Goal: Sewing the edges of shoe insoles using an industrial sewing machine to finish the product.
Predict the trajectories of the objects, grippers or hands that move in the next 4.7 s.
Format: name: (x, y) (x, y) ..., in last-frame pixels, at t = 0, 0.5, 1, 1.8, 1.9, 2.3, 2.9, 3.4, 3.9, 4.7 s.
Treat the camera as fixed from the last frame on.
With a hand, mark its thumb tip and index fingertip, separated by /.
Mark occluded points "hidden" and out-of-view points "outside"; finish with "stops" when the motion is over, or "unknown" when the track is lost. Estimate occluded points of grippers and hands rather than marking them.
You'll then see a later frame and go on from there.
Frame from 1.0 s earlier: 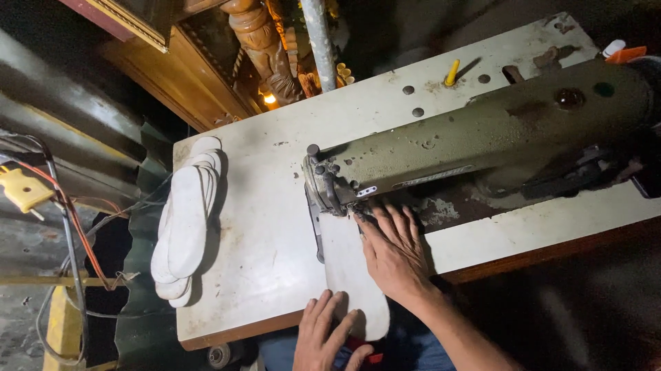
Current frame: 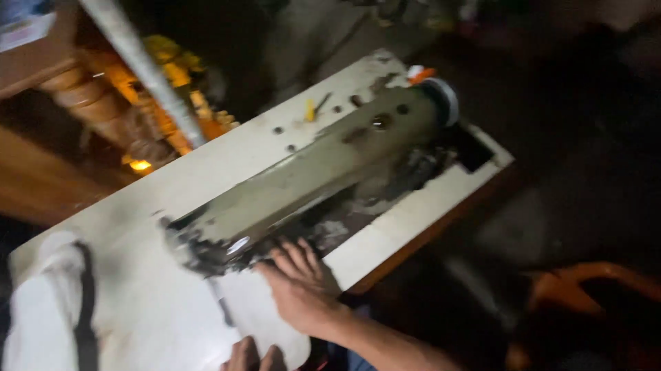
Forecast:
white shoe insole: (258, 313) (251, 287) (254, 299) (250, 287) (246, 287) (243, 280) (239, 276) (236, 268) (231, 255) (226, 245)
right hand: (276, 287)/(257, 263) (282, 289)/(260, 262) (287, 284)/(262, 259) (270, 282)/(260, 261) (269, 282)/(260, 262) (267, 284)/(260, 263) (266, 284)/(261, 261) (266, 284)/(261, 261) (264, 287)/(261, 260) (263, 290)/(266, 262)

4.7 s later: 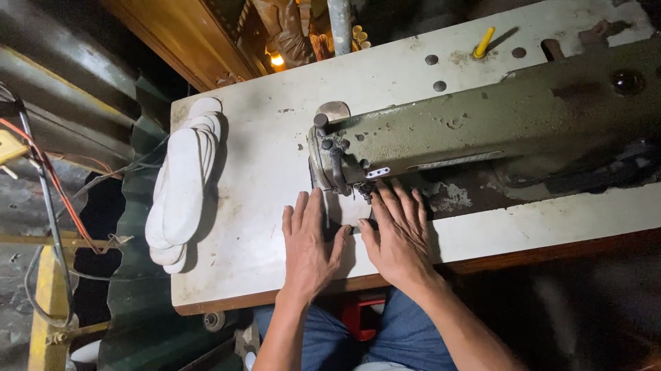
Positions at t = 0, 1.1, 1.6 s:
white shoe insole: (341, 165) (339, 150) (339, 144)
left hand: (347, 229)/(318, 190) (341, 211)/(326, 187) (322, 211)/(326, 181)

